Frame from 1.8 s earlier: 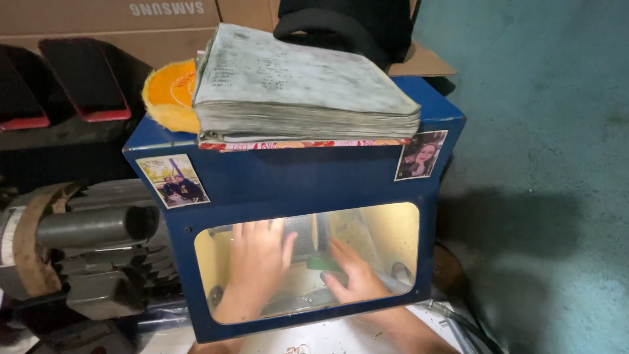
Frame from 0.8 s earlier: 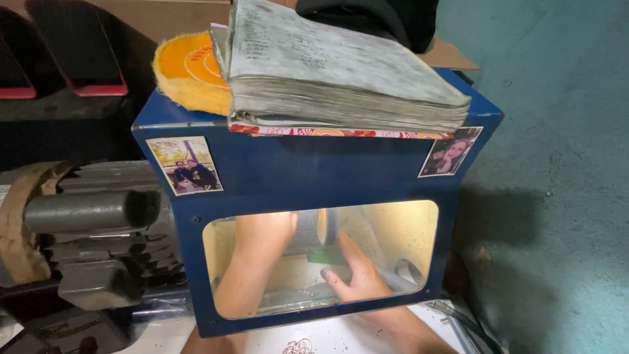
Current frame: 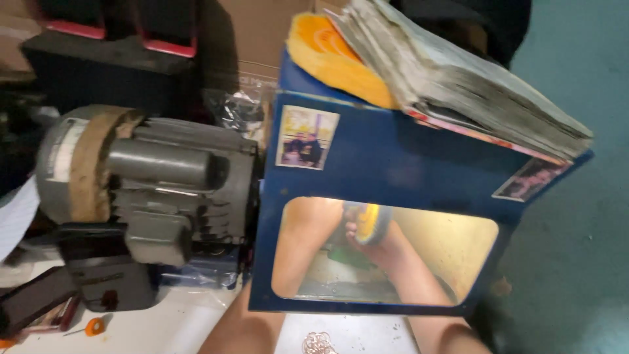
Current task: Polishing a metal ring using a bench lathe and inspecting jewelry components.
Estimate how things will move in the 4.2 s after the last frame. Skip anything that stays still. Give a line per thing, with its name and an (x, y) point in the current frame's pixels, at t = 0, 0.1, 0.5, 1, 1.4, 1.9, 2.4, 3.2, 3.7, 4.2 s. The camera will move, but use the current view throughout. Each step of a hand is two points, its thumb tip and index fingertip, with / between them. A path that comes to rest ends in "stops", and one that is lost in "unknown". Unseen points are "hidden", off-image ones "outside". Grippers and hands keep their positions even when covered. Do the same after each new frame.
yellow buffing wheel: (371, 223) (378, 225) (390, 229) (390, 220) (391, 221) (393, 217) (397, 221) (415, 221) (392, 224) (386, 225)
left hand: (340, 207)/(338, 222) (341, 207)/(339, 223) (342, 205)/(345, 221) (347, 201)/(348, 216) (348, 199)/(350, 214) (348, 196)/(351, 210) (345, 202)/(349, 215) (330, 203)/(336, 222) (324, 199)/(332, 223) (319, 199)/(331, 224)
right hand: (360, 214)/(355, 211) (359, 210)/(355, 208) (357, 209)/(352, 206) (393, 228)/(385, 221) (411, 242)/(401, 232) (374, 202)/(364, 191) (385, 206)/(373, 198) (439, 205)/(427, 197) (400, 213)/(432, 220) (421, 223)/(408, 204)

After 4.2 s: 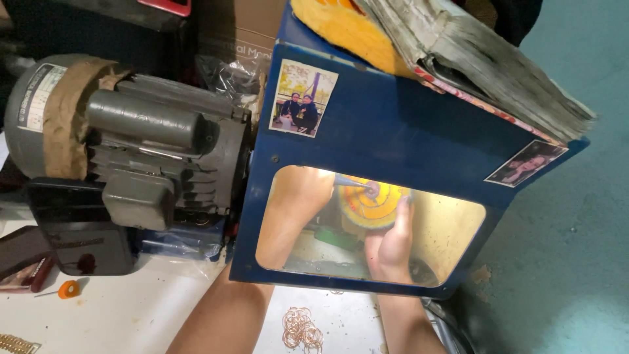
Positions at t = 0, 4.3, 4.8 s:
left hand: (306, 173)/(318, 197) outside outside/(309, 300)
right hand: (408, 199)/(396, 180) (323, 315)/(315, 301) (317, 324)/(318, 323)

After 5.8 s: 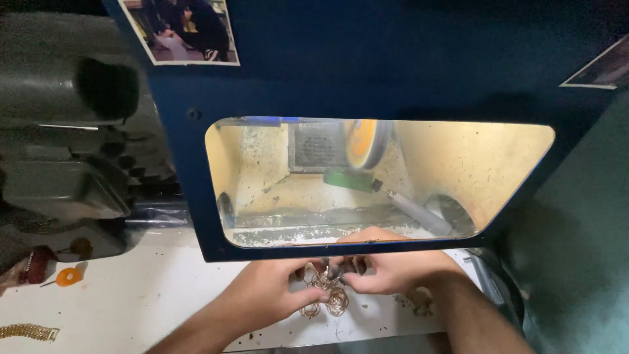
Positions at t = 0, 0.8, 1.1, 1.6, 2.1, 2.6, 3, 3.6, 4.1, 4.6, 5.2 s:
thin metal ring: hidden hidden hidden hidden hidden hidden (309, 263) (355, 188) (356, 181) (352, 179) (353, 171)
left hand: (326, 297)/(324, 275) (312, 276)/(319, 267) (315, 283)/(317, 279) (309, 271)/(304, 269) (308, 264)/(301, 267) (305, 262)/(305, 265) (307, 266)/(304, 270) (351, 191)/(348, 182) (351, 191)/(352, 192) (351, 185)/(343, 194) (351, 176)/(350, 186)
right hand: (347, 276)/(335, 278) (337, 265)/(334, 261) (336, 272)/(333, 268) (334, 273)/(325, 260) (322, 274)/(319, 263) (325, 254)/(326, 255) (330, 265)/(328, 268) (358, 192)/(362, 182) (359, 182)/(350, 186) (353, 179)/(346, 180) (357, 174)/(350, 181)

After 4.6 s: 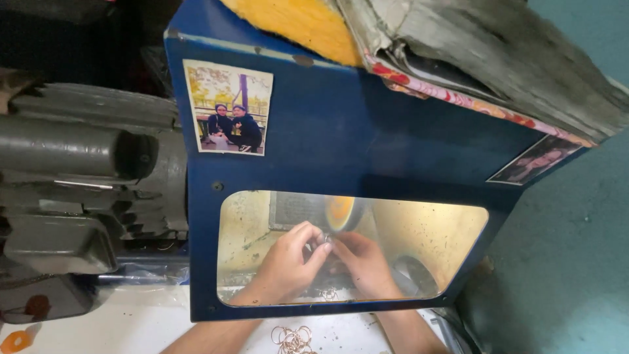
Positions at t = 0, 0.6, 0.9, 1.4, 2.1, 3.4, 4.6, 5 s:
thin metal ring: (328, 239) (330, 232) (330, 230) (330, 231) (340, 249) (331, 235) stops
left hand: (328, 245)/(321, 254) (328, 237)/(327, 246) (328, 237)/(327, 247) (329, 237)/(326, 248) (337, 257)/(335, 253) (329, 239)/(331, 249) (330, 237)/(330, 246) (332, 236)/(333, 240)
right hand: (329, 239)/(322, 240) (333, 234)/(326, 241) (334, 235)/(327, 242) (332, 235)/(327, 243) (338, 248)/(333, 254) (340, 242)/(331, 243) (336, 237)/(329, 235) (337, 237)/(329, 236)

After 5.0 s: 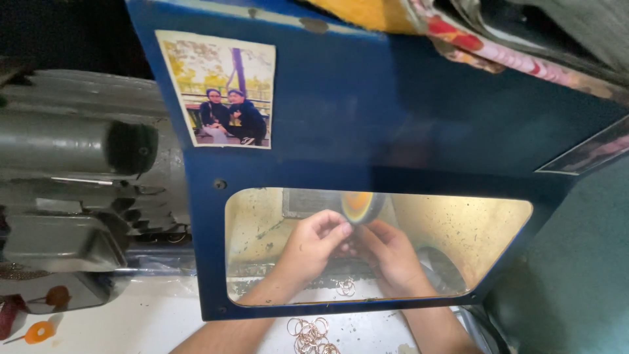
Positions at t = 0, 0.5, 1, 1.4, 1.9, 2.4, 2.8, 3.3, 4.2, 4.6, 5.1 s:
thin metal ring: (352, 225) (349, 228) (348, 231) (345, 220) (346, 222) (350, 226) (349, 231) (348, 232) (347, 220) (350, 239) (353, 240)
left hand: (351, 227)/(352, 232) (349, 232)/(348, 236) (346, 237)/(343, 235) (348, 231)/(346, 232) (350, 230)/(348, 231) (350, 228)/(347, 232) (344, 233)/(341, 236) (345, 234)/(342, 239) (348, 229)/(342, 235) (348, 247)/(342, 252) (351, 247)/(347, 244)
right hand: (356, 228)/(347, 226) (354, 232)/(349, 224) (352, 236)/(347, 222) (352, 228)/(344, 222) (354, 226)/(344, 223) (355, 228)/(345, 225) (354, 232)/(347, 226) (351, 236)/(346, 233) (355, 227)/(347, 225) (355, 248)/(355, 232) (354, 239)/(352, 229)

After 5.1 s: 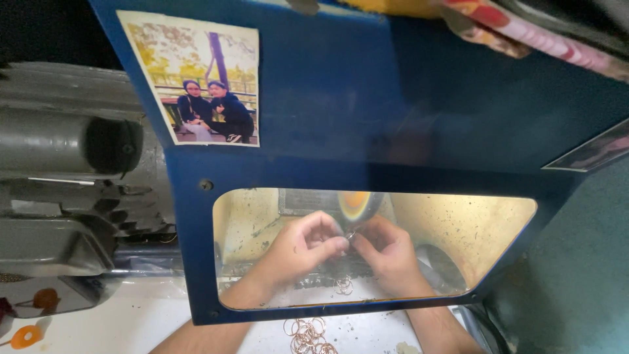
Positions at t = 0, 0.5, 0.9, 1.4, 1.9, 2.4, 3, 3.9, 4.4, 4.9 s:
thin metal ring: (350, 238) (343, 221) (344, 221) (350, 235) (344, 221) (344, 218) (343, 219) (345, 226) (345, 232) (345, 220)
left hand: (348, 245)/(344, 242) (346, 227)/(346, 235) (346, 230)/(348, 237) (344, 239)/(342, 238) (342, 228)/(343, 234) (344, 226)/(347, 235) (345, 225)/(343, 232) (344, 230)/(343, 233) (340, 235)/(340, 226) (341, 224)/(342, 229)
right hand: (351, 236)/(349, 226) (349, 224)/(339, 223) (349, 226)/(344, 231) (355, 238)/(355, 233) (347, 228)/(342, 225) (350, 222)/(342, 224) (347, 223)/(340, 221) (350, 229)/(345, 224) (350, 231)/(346, 224) (349, 225)/(344, 221)

